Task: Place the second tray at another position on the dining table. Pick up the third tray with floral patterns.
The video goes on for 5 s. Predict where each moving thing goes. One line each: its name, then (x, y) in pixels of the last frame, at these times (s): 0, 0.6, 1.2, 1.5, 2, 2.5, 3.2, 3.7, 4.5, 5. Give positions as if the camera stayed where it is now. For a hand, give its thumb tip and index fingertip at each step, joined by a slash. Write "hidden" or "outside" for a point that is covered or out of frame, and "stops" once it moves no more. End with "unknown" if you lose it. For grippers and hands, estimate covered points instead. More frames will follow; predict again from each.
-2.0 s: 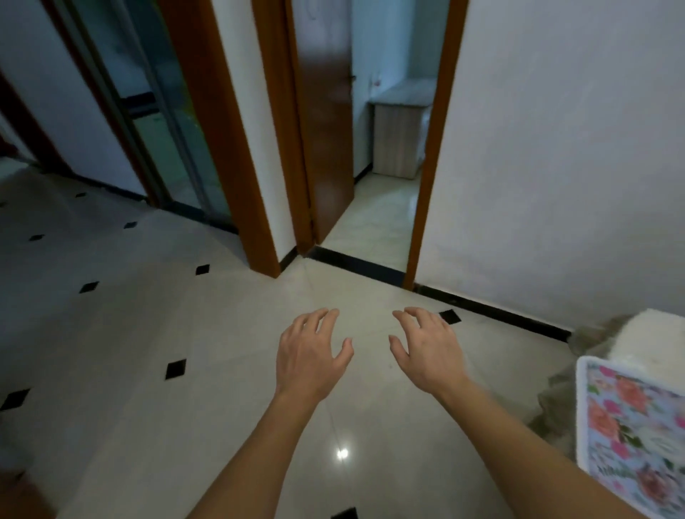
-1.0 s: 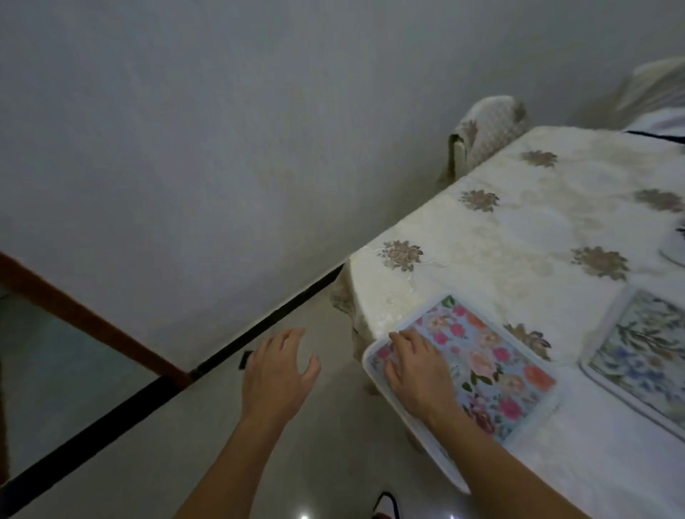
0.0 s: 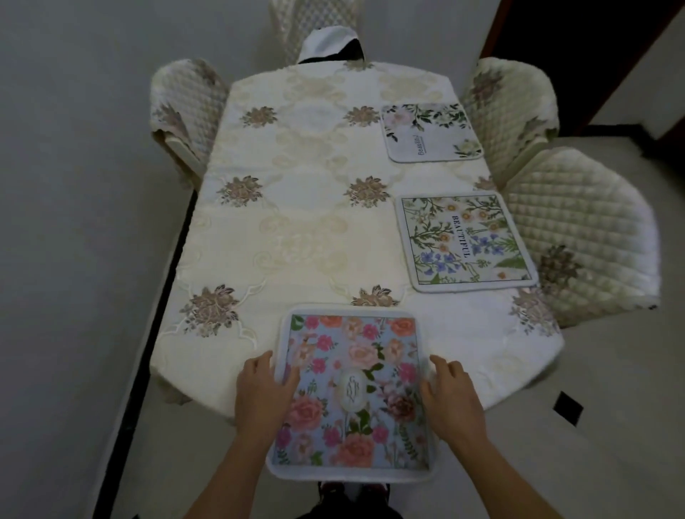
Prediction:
blue tray with rose pattern: (352, 390) (352, 390) (359, 372) (367, 317) (356, 312) (149, 429) outside outside (5, 204) (140, 162)
left hand: (296, 368)/(272, 355) (290, 375)/(279, 368) (299, 359)/(298, 353) (289, 302)/(290, 297) (260, 304)/(265, 310) outside/(9, 512) outside outside outside (105, 127)/(108, 131)
right hand: (422, 380)/(432, 362) (420, 391)/(427, 386) (423, 371)/(426, 372) (443, 306)/(441, 300) (438, 291)/(431, 287) (221, 345)/(224, 346) outside outside (78, 188)/(77, 192) (196, 175)/(196, 184)

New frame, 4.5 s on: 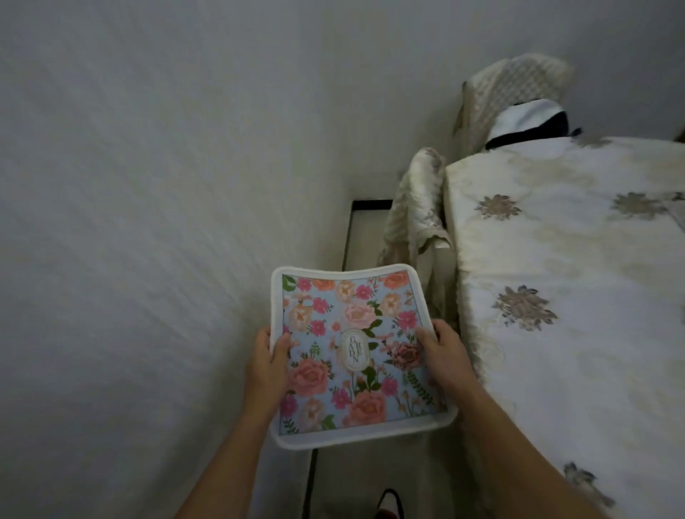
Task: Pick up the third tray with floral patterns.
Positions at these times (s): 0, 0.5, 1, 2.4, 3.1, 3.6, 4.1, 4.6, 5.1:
blue tray with rose pattern: (354, 350) (495, 299) (596, 332) (571, 388) (572, 389) (580, 399) stops
left hand: (287, 337)/(291, 340) (446, 254)/(447, 257) (572, 272)/(574, 272) (551, 322)/(553, 318) (569, 373)/(606, 370) (577, 367)/(602, 363) outside outside outside
right hand: (420, 329)/(415, 332) (575, 322)/(566, 330) (677, 413)/(660, 411) (603, 476)/(599, 478) (568, 395)/(622, 413) (592, 416)/(641, 441) outside outside outside

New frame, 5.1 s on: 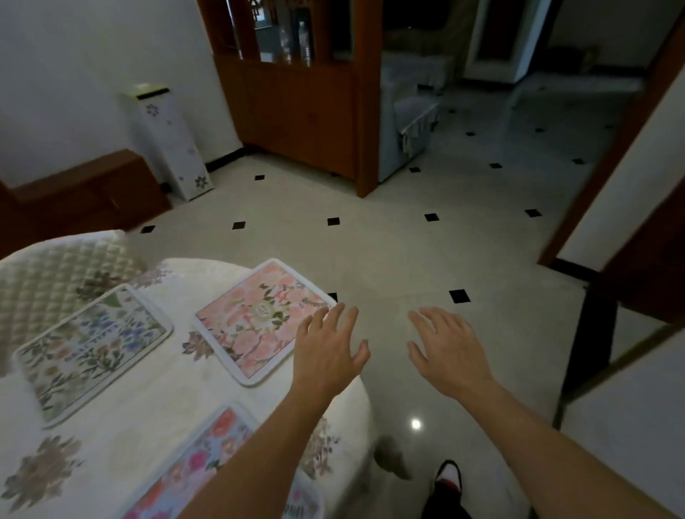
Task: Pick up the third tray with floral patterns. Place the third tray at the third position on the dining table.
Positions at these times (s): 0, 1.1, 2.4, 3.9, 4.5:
pink floral tray: (263, 315) (263, 315) (263, 315) (246, 306) (205, 302)
left hand: (365, 342)/(351, 313) (408, 225)/(391, 214) (223, 266)/(199, 283) (262, 329)/(272, 326) (226, 322)/(234, 323)
right hand: (414, 345)/(418, 322) (435, 226)/(432, 215) (217, 241)/(204, 244) (214, 281)/(217, 281) (165, 272)/(166, 279)

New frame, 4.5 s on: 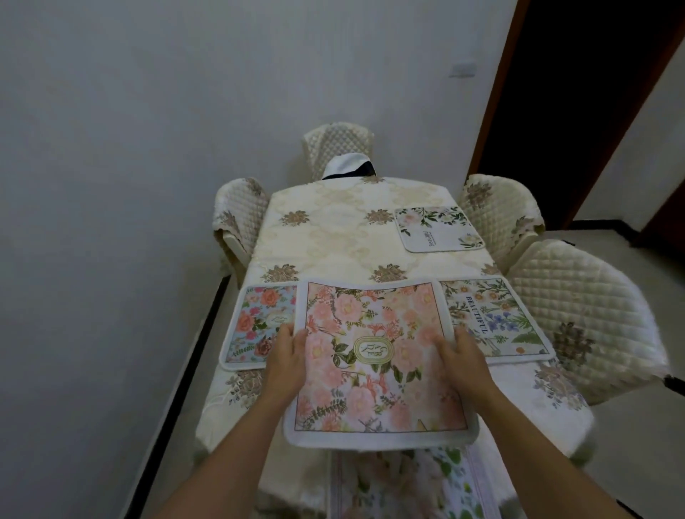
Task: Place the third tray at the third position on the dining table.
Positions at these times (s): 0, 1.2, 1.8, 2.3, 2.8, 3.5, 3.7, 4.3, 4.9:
pink floral tray: (374, 352) (83, 454) (46, 376) (86, 297) (143, 234) (188, 183) (197, 170) (255, 157) (302, 187)
left hand: (303, 331)/(305, 341) outside outside outside/(5, 305) (85, 221)/(90, 229) (151, 174)/(153, 180) (164, 159)/(165, 163) (233, 137)/(234, 141) (297, 165)/(296, 166)
right hand: (433, 334)/(437, 339) (146, 386)/(155, 390) (98, 335)/(115, 336) (125, 267)/(137, 272) (174, 216)/(180, 223) (210, 172)/(217, 176) (221, 163)/(223, 166) (276, 160)/(278, 164) (310, 196)/(311, 202)

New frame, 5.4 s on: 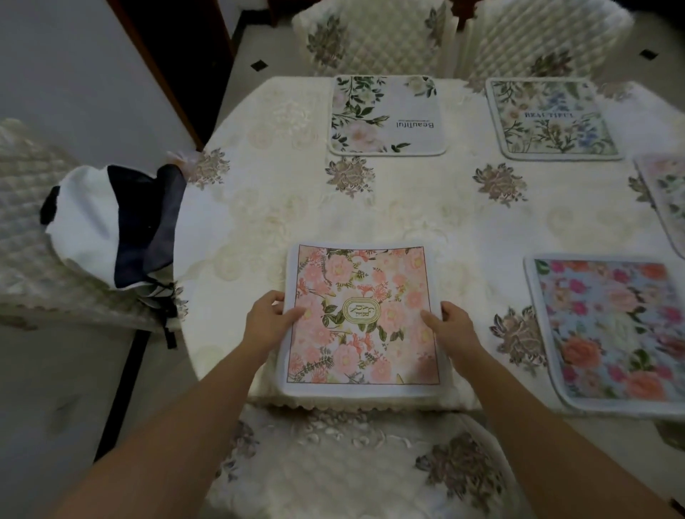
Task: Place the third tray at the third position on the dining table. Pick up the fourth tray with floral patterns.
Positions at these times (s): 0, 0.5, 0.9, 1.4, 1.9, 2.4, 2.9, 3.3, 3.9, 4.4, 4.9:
pink floral tray: (361, 311) (361, 314) (361, 315) (362, 318) (361, 315) (363, 314) (369, 316) (415, 283) stops
left hand: (305, 310)/(294, 306) (297, 312)/(289, 308) (293, 315)/(287, 311) (353, 318)/(353, 288) (331, 318)/(328, 285) (341, 322)/(335, 289) (338, 324)/(335, 292) (340, 313)/(336, 278) (363, 239)/(356, 192) (571, 322)/(579, 263) outside
right hand: (424, 313)/(422, 312) (425, 321)/(429, 322) (425, 323)/(432, 326) (360, 317)/(367, 291) (390, 319)/(401, 286) (396, 322)/(408, 288) (396, 324)/(415, 291) (379, 322)/(393, 290) (402, 242)/(417, 203) (638, 367)/(681, 336) outside

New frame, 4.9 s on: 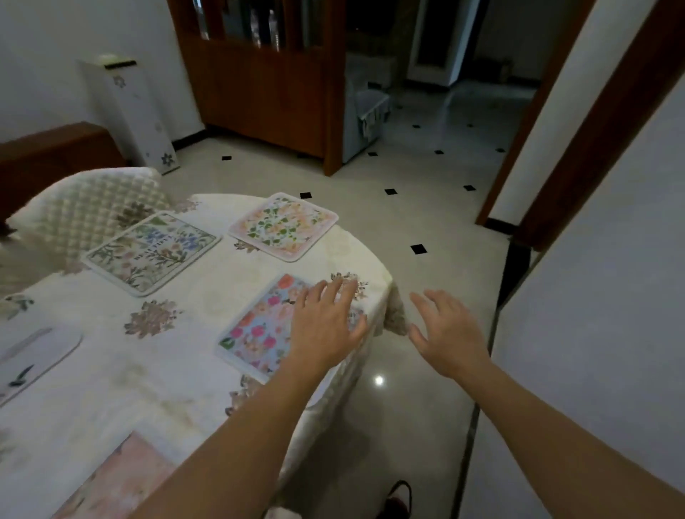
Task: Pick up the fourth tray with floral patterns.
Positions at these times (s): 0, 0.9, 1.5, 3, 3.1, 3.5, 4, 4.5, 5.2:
floral tray with lilies and green leaves: (284, 225) (284, 225) (284, 225) (284, 225) (284, 225) (284, 225) (284, 225) (285, 227) (259, 202)
left hand: (362, 316)/(351, 283) (462, 219)/(451, 201) (428, 164)/(417, 154) (296, 165)/(279, 169) (285, 172)/(268, 177) (266, 194)/(250, 207) (303, 227)/(304, 238) (306, 230)/(310, 240) (279, 205)/(280, 210)
right hand: (414, 329)/(419, 303) (489, 223)/(491, 214) (461, 166)/(462, 159) (297, 150)/(285, 151) (286, 155)/(273, 155) (253, 174)/(237, 178) (254, 208)/(241, 212) (256, 208)/(251, 209) (221, 183)/(222, 187)

